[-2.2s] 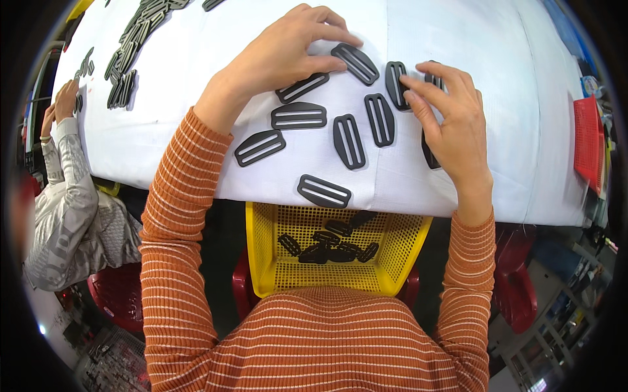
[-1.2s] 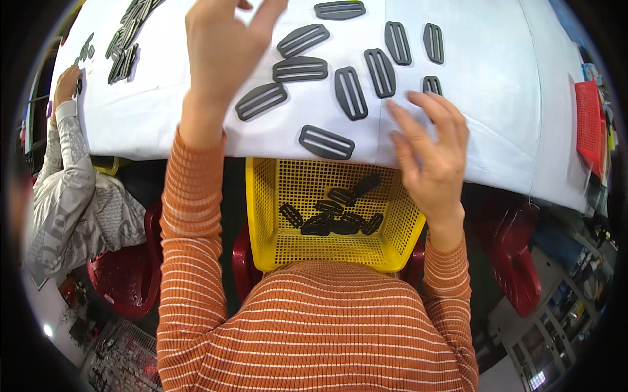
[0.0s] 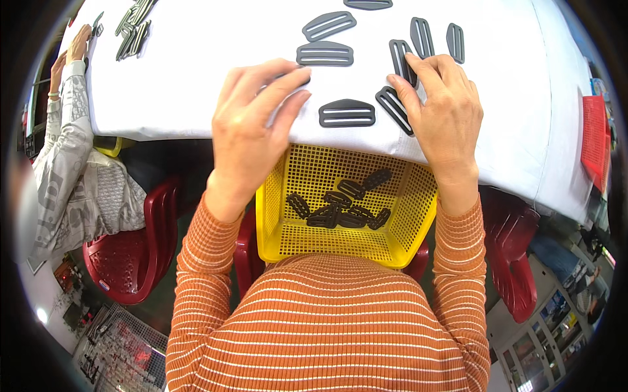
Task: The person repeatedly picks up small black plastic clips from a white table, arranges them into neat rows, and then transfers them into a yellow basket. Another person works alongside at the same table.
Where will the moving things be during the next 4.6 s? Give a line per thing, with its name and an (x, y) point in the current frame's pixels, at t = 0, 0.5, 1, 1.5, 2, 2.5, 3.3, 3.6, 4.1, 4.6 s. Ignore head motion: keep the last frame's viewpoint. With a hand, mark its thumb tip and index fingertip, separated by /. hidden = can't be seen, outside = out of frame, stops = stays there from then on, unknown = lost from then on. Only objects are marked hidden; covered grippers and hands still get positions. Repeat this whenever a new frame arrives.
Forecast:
black plastic clip: (368, 3) (368, 3) (368, 3) (368, 3) outside outside outside hidden hidden hidden
black plastic clip: (329, 25) (329, 25) (329, 25) (333, 12) (319, 13) (306, 14) (315, 15) hidden hidden hidden
black plastic clip: (325, 54) (325, 54) (343, 43) (334, 46) (334, 46) (334, 46) (334, 46) hidden hidden hidden
black plastic clip: (285, 83) (284, 81) (279, 80) (274, 78) (274, 78) (274, 78) (297, 76) (289, 76) hidden hidden
black plastic clip: (346, 114) (346, 114) (346, 114) (346, 114) (346, 114) (346, 114) (346, 114) (386, 97) hidden hidden
black plastic clip: (395, 110) (395, 110) (395, 110) (395, 110) (395, 110) (395, 110) (386, 88) hidden hidden hidden
black plastic clip: (403, 63) (412, 78) (412, 78) (412, 78) (412, 78) (412, 78) (415, 79) hidden hidden hidden
black plastic clip: (455, 43) (455, 43) (456, 29) (455, 40) (452, 40) (452, 40) (428, 20) hidden hidden hidden
black plastic clip: (457, 103) (457, 103) (457, 103) (457, 103) (462, 88) (457, 95) hidden hidden hidden hidden
left hand: (302, 99)/(309, 72) (266, 79)/(272, 60) (335, 57)/(346, 38) (327, 25)/(330, 4) outside outside (331, 145)/(319, 4) (370, 89)/outside (372, 158)/(390, 101) outside
right hand: (400, 78)/(413, 64) (421, 51)/(434, 42) (445, 38)/(452, 39) (469, 40)/(469, 38) (466, 97)/(472, 88) (484, 88)/(483, 74) (384, 129)/(415, 23) (351, 56)/outside (364, 158)/(375, 110) outside

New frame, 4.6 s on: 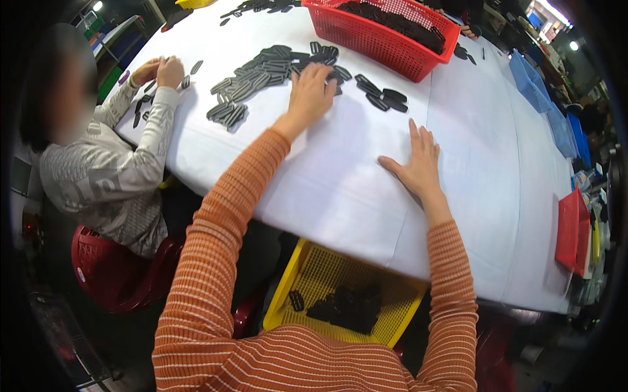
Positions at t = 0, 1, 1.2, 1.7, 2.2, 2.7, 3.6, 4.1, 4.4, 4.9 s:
black plastic clip: hidden (369, 189) (369, 189) (369, 189) (355, 250) (305, 206) stops
black plastic clip: hidden hidden hidden (366, 204) (369, 189) stops
black plastic clip: hidden hidden hidden (358, 227) (358, 227) (362, 222) (369, 213) (365, 214) (363, 215) (359, 217)
black plastic clip: hidden hidden hidden (391, 190) (391, 190) (391, 190) (391, 185) (397, 199) (397, 199) (390, 224)
black plastic clip: hidden hidden hidden hidden (386, 219) (363, 208) (393, 220) (394, 226) (393, 234) (392, 244)
black plastic clip: hidden hidden hidden hidden hidden hidden hidden (412, 224) (431, 236) (429, 239)
left hand: (332, 83)/(330, 68) (385, 93)/(380, 81) (396, 121)/(399, 111) (386, 176)/(395, 158) (339, 247)/(355, 238) (320, 177)/(336, 165) (360, 205)/(373, 196) (376, 227)/(394, 215) (376, 238)/(390, 230) (378, 180)/(385, 171)
right hand: (382, 158)/(413, 122) (404, 197)/(420, 159) (419, 205)/(433, 176) (393, 241)/(399, 218) (389, 238)/(392, 223) (375, 216)/(376, 211) (387, 191)/(394, 180) (432, 231)/(435, 215) (429, 243)/(433, 230) (405, 222)/(410, 213)

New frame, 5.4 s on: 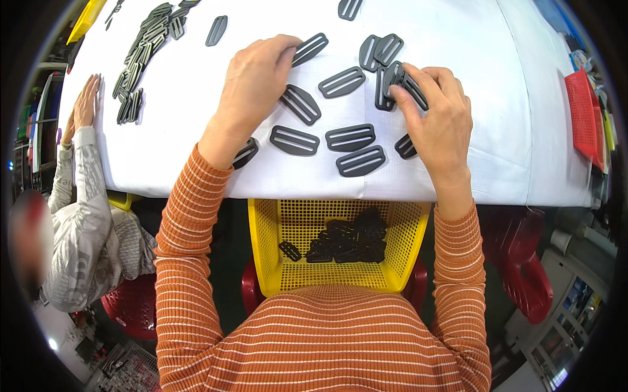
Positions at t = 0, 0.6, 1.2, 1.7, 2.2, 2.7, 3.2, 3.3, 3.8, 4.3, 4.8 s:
black plastic clip: (341, 82) (330, 86) (327, 89) (324, 90) (311, 99) (323, 94) (318, 91) (317, 91) (313, 88) (296, 82) (296, 82)
black plastic clip: (308, 49) (294, 55) stops
black plastic clip: (371, 53) (371, 53) (367, 45) (349, 81) (349, 81) (349, 81) (355, 80) (354, 76) (349, 75) (348, 77) (337, 71)
black plastic clip: (389, 48) (389, 48) (383, 41) (409, 73) stops
black plastic clip: hidden hidden hidden (441, 100) (440, 96) (451, 104) (452, 94) stops
black plastic clip: (349, 8) (349, 8) (349, 8) (345, 8) (344, 49) stops
black plastic clip: hidden hidden outside outside (373, 37) stops
left hand: (292, 52)/(298, 41) (321, 97)/(325, 78) (365, 69)/(352, 54) (336, 4)/outside (342, 53)/(365, 30) (250, 80)/(267, 56) (349, 99)/(354, 72) (349, 96)/(351, 75) (319, 85)/(325, 66) (240, 100)/(253, 79) (207, 162)/(208, 142)
right hand: (399, 90)/(409, 74) (406, 89)/(415, 77) (398, 54)/(394, 47) (418, 43)/(416, 41) (446, 91)/(443, 78) (446, 110)/(459, 96) (382, 60)/(374, 49) (370, 51)/(362, 42) (408, 105)/(409, 75) (373, 93)/(368, 68) (374, 170)/(369, 139)

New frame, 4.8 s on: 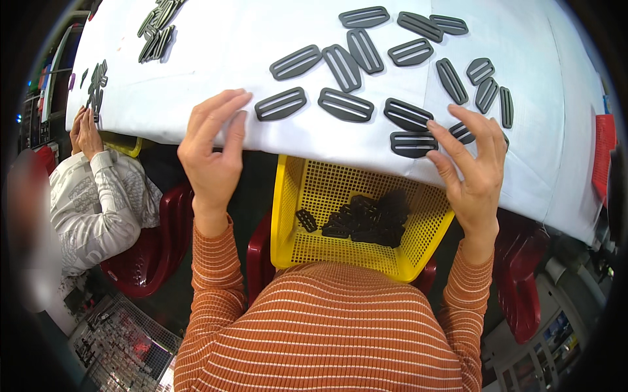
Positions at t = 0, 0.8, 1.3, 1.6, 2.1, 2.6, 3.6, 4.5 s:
black plastic clip: (345, 105) (346, 147) (350, 130) hidden hidden hidden hidden hidden
black plastic clip: (408, 115) (406, 113) (412, 105) (412, 105) (412, 105) (412, 105) (412, 105) (417, 100)
black plastic clip: (414, 144) (427, 165) (427, 165) (427, 165) (427, 144) (432, 138) (432, 125) (427, 130)
left hand: (241, 115)/(248, 92) (339, 161)/(350, 144) (347, 126)/(352, 116) (384, 148)/(402, 133) (397, 142)/(418, 121) (400, 133)/(418, 113) (402, 121)/(418, 102) (399, 92)/(417, 74)
right hand: (424, 159)/(428, 127) (416, 131)/(421, 112) (437, 112)/(440, 100) outside (438, 177)/(440, 147) (434, 187)/(434, 145) (430, 158)/(429, 122) (425, 136)/(434, 98)

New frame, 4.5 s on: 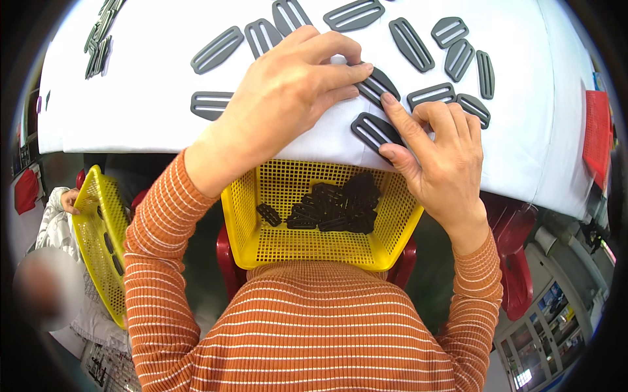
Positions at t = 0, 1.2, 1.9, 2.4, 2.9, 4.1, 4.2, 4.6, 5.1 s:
black plastic clip: (216, 105) (234, 98) (236, 110) (236, 110) (236, 110) (240, 132) (260, 164) (277, 165) (277, 165)
black plastic clip: (217, 49) (217, 49) (221, 53) (218, 75) (218, 75) hidden hidden hidden hidden
black plastic clip: (263, 38) (263, 38) (295, 34) (292, 61) (292, 61) (308, 57) hidden hidden hidden
black plastic clip: (291, 17) (291, 17) (291, 17) (306, 19) (271, 77) hidden hidden hidden hidden
black plastic clip: hidden (290, 107) (304, 107) (304, 107) (304, 107) (304, 107) (317, 118) (319, 127) (330, 105)
black plastic clip: hidden outside outside outside outside (298, 9) (320, 28) (329, 45) (310, 41)
left hand: (345, 93)/(367, 70) (180, 118)/(178, 87) (217, 67)/(214, 42) (209, 40)/(214, 28) outside (307, 56)/outside (324, 76)/(320, 19) (313, 74)/(328, 36) (301, 64)/(316, 26)
right hand: (376, 147)/(389, 99) (304, 128)/(287, 98) (275, 59)/(292, 43) (306, 32)/(320, 18) (366, 28)/(360, 6) (355, 105)/(370, 76) (347, 125)/(359, 94) (325, 151)/(336, 123) (396, 102)/(403, 85)

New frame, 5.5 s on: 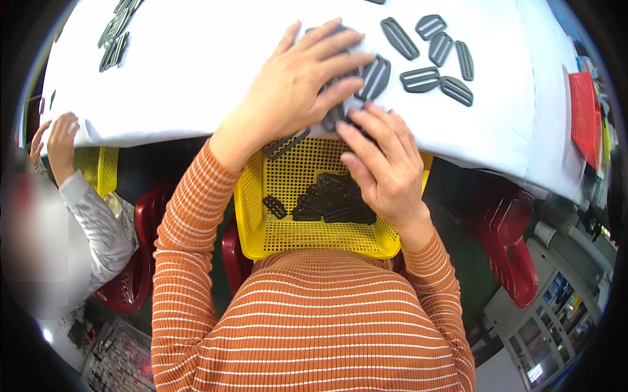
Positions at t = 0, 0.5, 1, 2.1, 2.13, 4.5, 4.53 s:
black plastic clip: (420, 79) (419, 77) (389, 115) (389, 115) (389, 115) hidden hidden
black plastic clip: (399, 38) (399, 38) (396, 35) (370, 66) (370, 66) hidden hidden
black plastic clip: (441, 49) (441, 49) (433, 49) (416, 71) (416, 71) hidden hidden
left hand: (353, 84)/(371, 54) (414, 100)/(423, 78) (394, 58)/(402, 44) (362, 7)/outside (356, 5)/outside outside outside
right hand: (344, 154)/(345, 125) (459, 98)/(461, 84) (422, 53)/(439, 46) outside outside (362, 98)/(360, 83) (367, 97)/(365, 82)

